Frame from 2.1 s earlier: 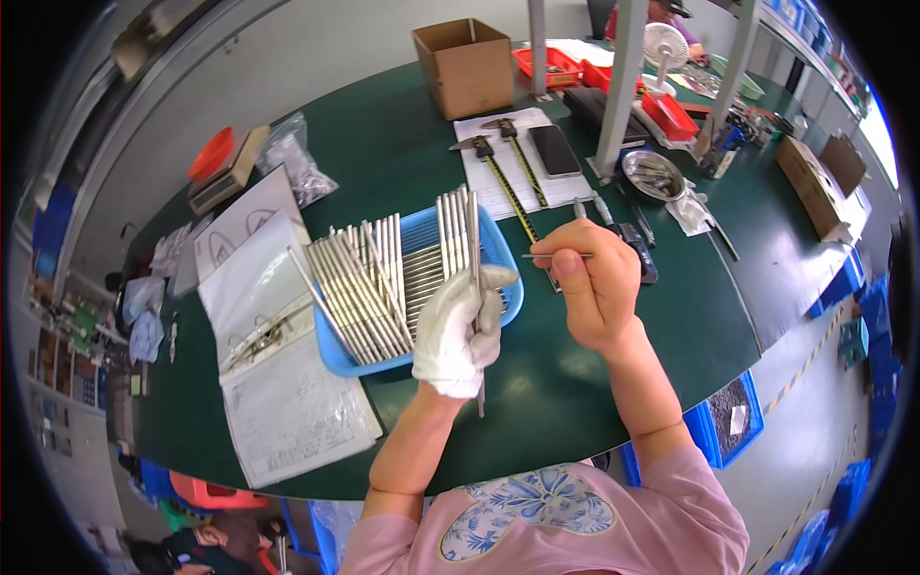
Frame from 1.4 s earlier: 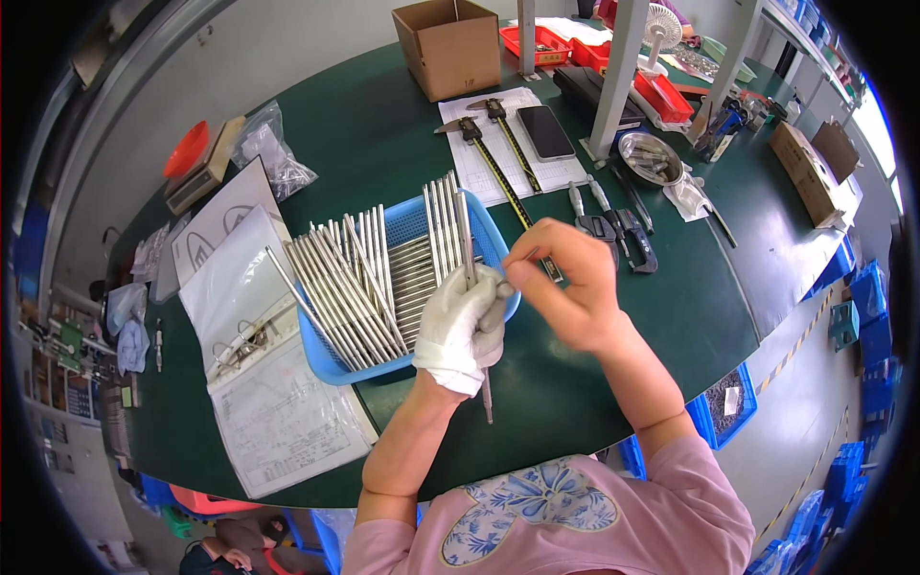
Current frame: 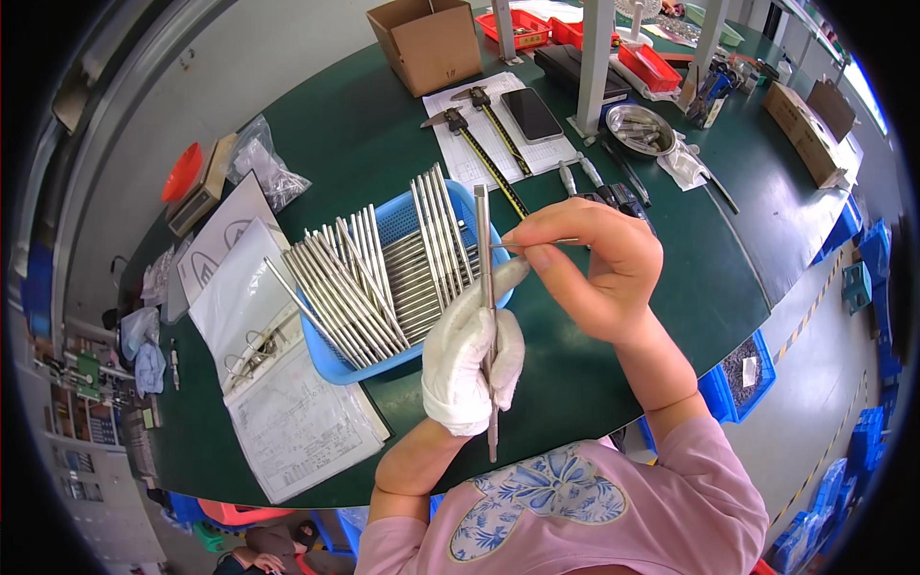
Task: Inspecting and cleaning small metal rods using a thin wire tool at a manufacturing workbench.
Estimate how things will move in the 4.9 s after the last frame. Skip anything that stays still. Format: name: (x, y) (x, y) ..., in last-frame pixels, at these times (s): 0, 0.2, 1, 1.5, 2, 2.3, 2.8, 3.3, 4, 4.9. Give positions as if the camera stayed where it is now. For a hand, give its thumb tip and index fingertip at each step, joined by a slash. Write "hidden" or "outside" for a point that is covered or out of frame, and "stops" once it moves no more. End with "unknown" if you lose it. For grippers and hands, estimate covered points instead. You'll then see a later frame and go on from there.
thin wire tool: (538, 243) (538, 239) (534, 248) (524, 232) (505, 270) (482, 283) (497, 274) (468, 360) (462, 385) (534, 253)
steel rod: (489, 319) (496, 321) (489, 318) (484, 314) (471, 315) (463, 315) (461, 311) (403, 309) (390, 309) (466, 283)
right hand: (535, 245)/(526, 230) (527, 242)/(517, 227) (544, 249)/(537, 240) (525, 237)/(523, 230) (511, 270)/(508, 266) (500, 279)/(504, 277) (498, 275)/(504, 273) (473, 355)/(495, 349) (470, 383)/(493, 376) (539, 257)/(545, 269)

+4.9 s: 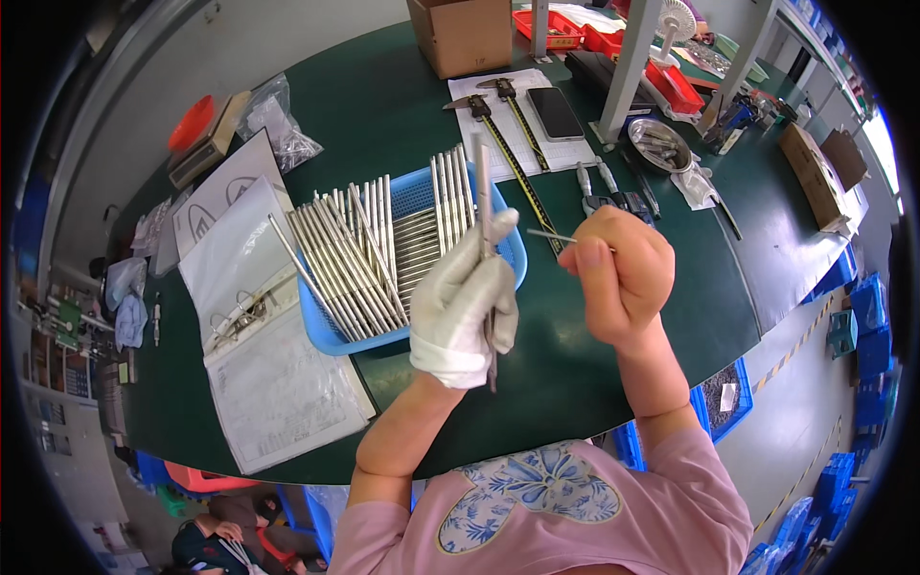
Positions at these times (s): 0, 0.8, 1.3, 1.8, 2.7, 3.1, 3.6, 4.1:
thin wire tool: (565, 239) (553, 229) (557, 229) (551, 228) (530, 256) (522, 257) (511, 249) (459, 345)
steel rod: (487, 262) (506, 270) (505, 274) (503, 270) (483, 270) (489, 269) (481, 264) (372, 260)
left hand: (490, 260)/(505, 220) (520, 275)/(520, 229) (519, 276)/(516, 230) (516, 273)/(516, 229) (477, 265)/(487, 214) (486, 273)/(493, 217) (481, 262)/(480, 208) (341, 232)/(343, 192)
right hand: (569, 244)/(574, 256) (561, 236)/(573, 245) (564, 232)/(575, 246) (557, 233)/(569, 245) (537, 256)/(560, 263) (527, 260)/(555, 269) (513, 250)/(537, 259) (469, 343)/(491, 339)

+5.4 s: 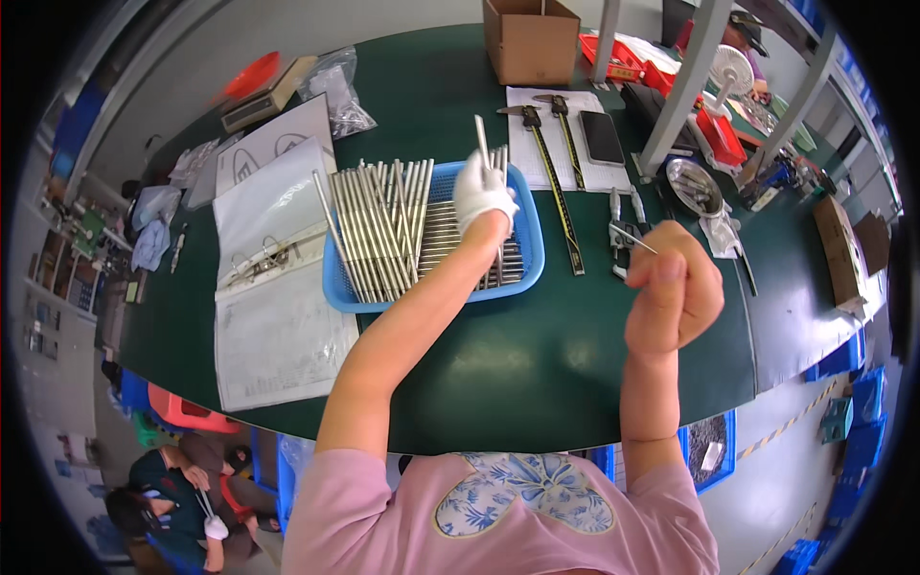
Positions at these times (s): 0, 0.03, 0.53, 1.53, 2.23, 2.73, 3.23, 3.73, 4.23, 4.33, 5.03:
thin wire tool: (635, 240) (642, 241) (676, 202) (560, 209) (597, 284) (614, 325) (603, 413) (596, 407) stops
steel rod: hidden hidden hidden (495, 231) (493, 276) (546, 431) (531, 449) (538, 453) stops
left hand: (493, 169)/(492, 153) (498, 173)/(497, 158) (489, 197)/(466, 180) (499, 205)/(522, 199) (521, 213)/(522, 237) (540, 440)/(546, 449) (519, 467)/(534, 464) stops
right hand: (655, 246)/(640, 273) (667, 247)/(647, 272) (686, 219)/(663, 186) (573, 211)/(566, 199) (548, 206)/(558, 202) (628, 317)/(615, 320) (614, 416)/(612, 409) (608, 410)/(604, 404) (603, 409)/(599, 404) stops

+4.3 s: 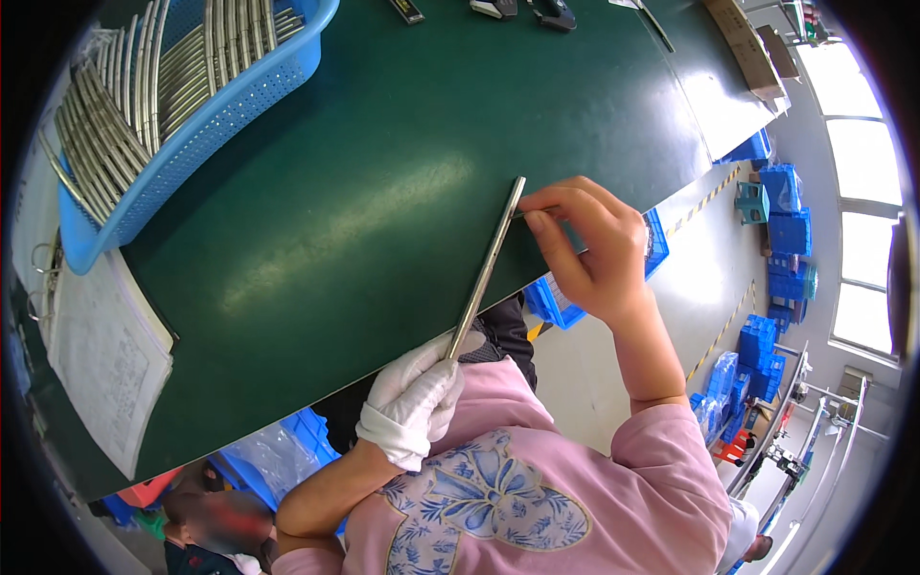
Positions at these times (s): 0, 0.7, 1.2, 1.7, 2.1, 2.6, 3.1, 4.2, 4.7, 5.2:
thin wire tool: (520, 216) (515, 207) (512, 208) (500, 223) (492, 218) (428, 193) (352, 129) (235, 116) (237, 111) (230, 104)
steel rod: (469, 313) (470, 311) (466, 302) (465, 292) (464, 287) (396, 356) (269, 197) (272, 217) (275, 209) (266, 207)
left hand: (448, 360)/(471, 341) (451, 356)/(474, 336) (438, 383)/(459, 411) (441, 370)/(454, 395) (443, 364)/(455, 394) (379, 386)/(381, 425) (233, 155)/(287, 178) (262, 162)/(280, 205) (274, 166)/(284, 180) (263, 171)/(278, 163)
right hand: (540, 212)/(537, 207) (534, 206)/(543, 209) (532, 207)/(537, 206) (515, 219)/(519, 218) (512, 224)/(516, 222) (430, 197)/(427, 192) (355, 114)/(350, 123) (257, 104)/(249, 99) (246, 107)/(246, 97) (257, 90)/(248, 83)

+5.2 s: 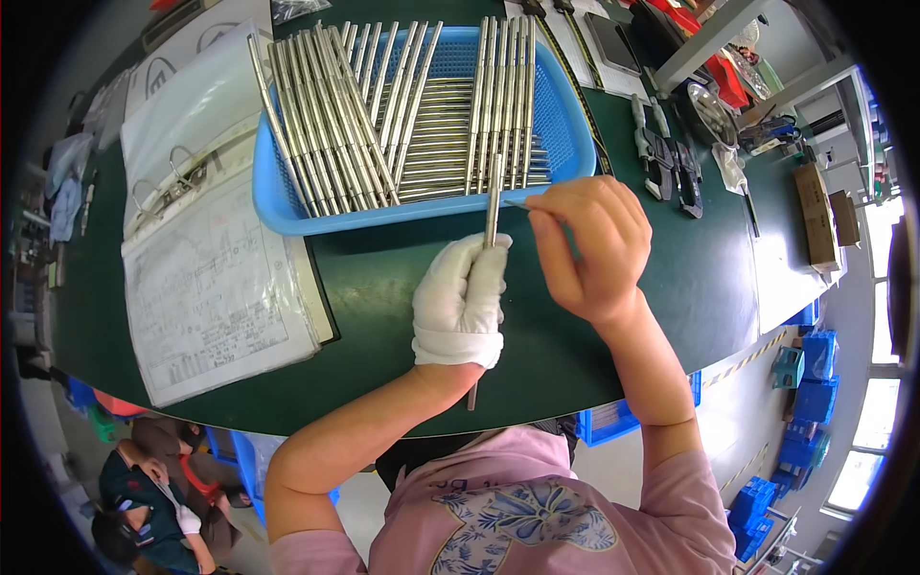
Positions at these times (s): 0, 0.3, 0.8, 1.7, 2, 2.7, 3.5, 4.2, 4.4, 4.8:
thin wire tool: (519, 204) (515, 198) (505, 199) (504, 337) (497, 348) (498, 348) (510, 374) (502, 374) (507, 379) (615, 243)
steel rod: (484, 279) (482, 277) (483, 278) (483, 269) (487, 268) (489, 268) (491, 272) (491, 274) (488, 270) (564, 69)
left hand: (498, 255)/(504, 252) (484, 249)/(509, 246) (484, 248)/(510, 249) (476, 219)/(499, 245) (477, 216)/(502, 245) (482, 214)/(507, 239) (482, 208)/(511, 235) (481, 208)/(509, 235) (473, 204)/(504, 236) (579, 102)/(575, 88)
right hand: (540, 208)/(546, 205) (536, 204)/(540, 203) (526, 207)/(530, 203) (521, 342)/(525, 331) (516, 353)/(518, 345) (503, 360)/(520, 352) (518, 382)/(546, 385) (513, 382)/(534, 387) (522, 382)/(548, 385) (623, 254)/(627, 264)

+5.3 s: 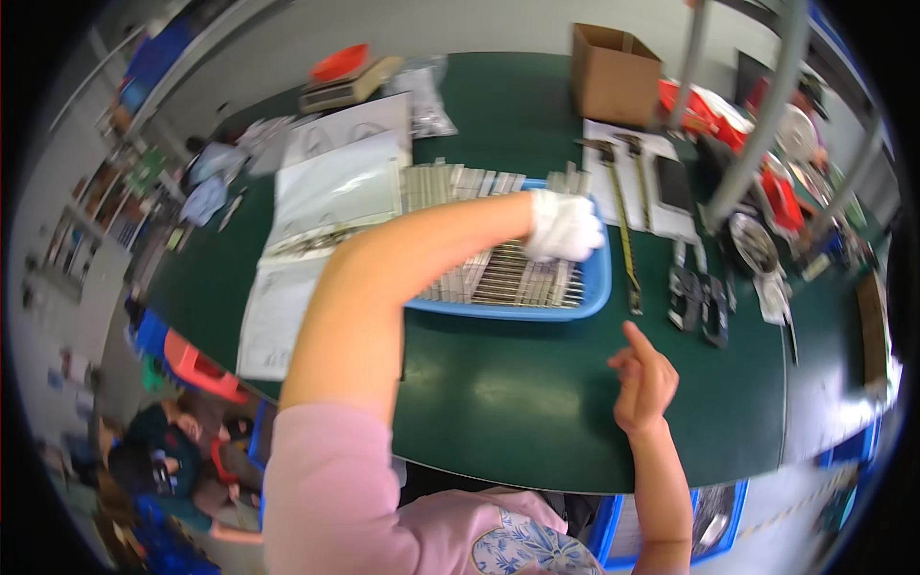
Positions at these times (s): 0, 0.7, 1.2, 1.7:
thin wire tool: (604, 367) (587, 381) hidden hidden
left hand: (558, 255)/(563, 248) (476, 255)/(455, 246) (491, 250)/(491, 245) (503, 257)/(485, 255)
right hand: (629, 356)/(627, 325) (590, 397)/(588, 399) (594, 379)/(582, 386) (583, 381)/(577, 386)

